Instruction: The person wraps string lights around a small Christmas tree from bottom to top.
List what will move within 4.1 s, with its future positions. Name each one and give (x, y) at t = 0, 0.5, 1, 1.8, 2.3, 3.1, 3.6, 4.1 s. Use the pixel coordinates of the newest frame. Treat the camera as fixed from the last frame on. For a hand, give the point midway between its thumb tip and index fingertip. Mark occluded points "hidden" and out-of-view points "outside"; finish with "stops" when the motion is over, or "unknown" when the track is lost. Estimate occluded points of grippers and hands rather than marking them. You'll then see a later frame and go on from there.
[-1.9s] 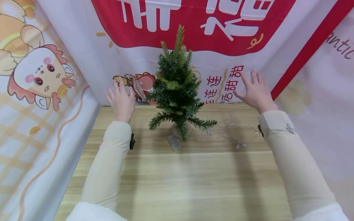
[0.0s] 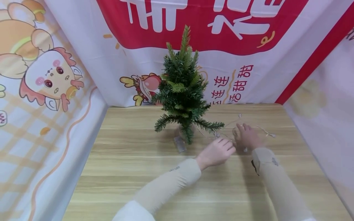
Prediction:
string lights with small clear bulbs: (232, 132) (231, 129) (230, 128) (230, 137) (230, 136) (220, 137) hidden hidden
left hand: (229, 149) (211, 145) (211, 144) (211, 146) (211, 146) (218, 142) (217, 136) (216, 131)
right hand: (233, 130) (225, 137) (216, 136) (232, 145) (228, 144) (225, 139) (231, 140) (261, 126)

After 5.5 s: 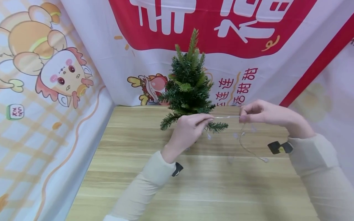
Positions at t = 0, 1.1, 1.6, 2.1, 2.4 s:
string lights with small clear bulbs: (235, 120) (214, 108) (208, 105) (204, 95) (202, 89)
left hand: (210, 119) (169, 116) (158, 115) (161, 115) (156, 112)
right hand: (241, 122) (258, 103) (264, 85) (258, 59) (250, 56)

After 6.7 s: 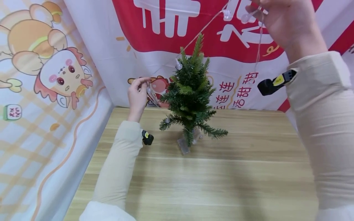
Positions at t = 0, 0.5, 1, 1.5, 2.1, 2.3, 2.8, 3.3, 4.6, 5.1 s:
string lights with small clear bulbs: (180, 60) (180, 53) (200, 47) (219, 54) (232, 69) (235, 69) (250, 79) (235, 95) (207, 111) (198, 98)
left hand: (146, 81) (150, 78) (157, 78) (161, 80) (156, 85) (155, 84) (158, 78) (179, 84) (198, 95) (184, 90)

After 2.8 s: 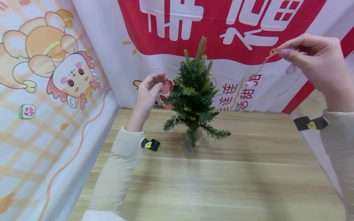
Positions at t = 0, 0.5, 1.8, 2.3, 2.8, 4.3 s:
string lights with small clear bulbs: (252, 80) (236, 95) (210, 111) (201, 99) (196, 88) hidden
left hand: (162, 79) (183, 85) (201, 96) (187, 91) (173, 84) unknown
right hand: (277, 48) (243, 75) (204, 90) (215, 94) (246, 81) unknown

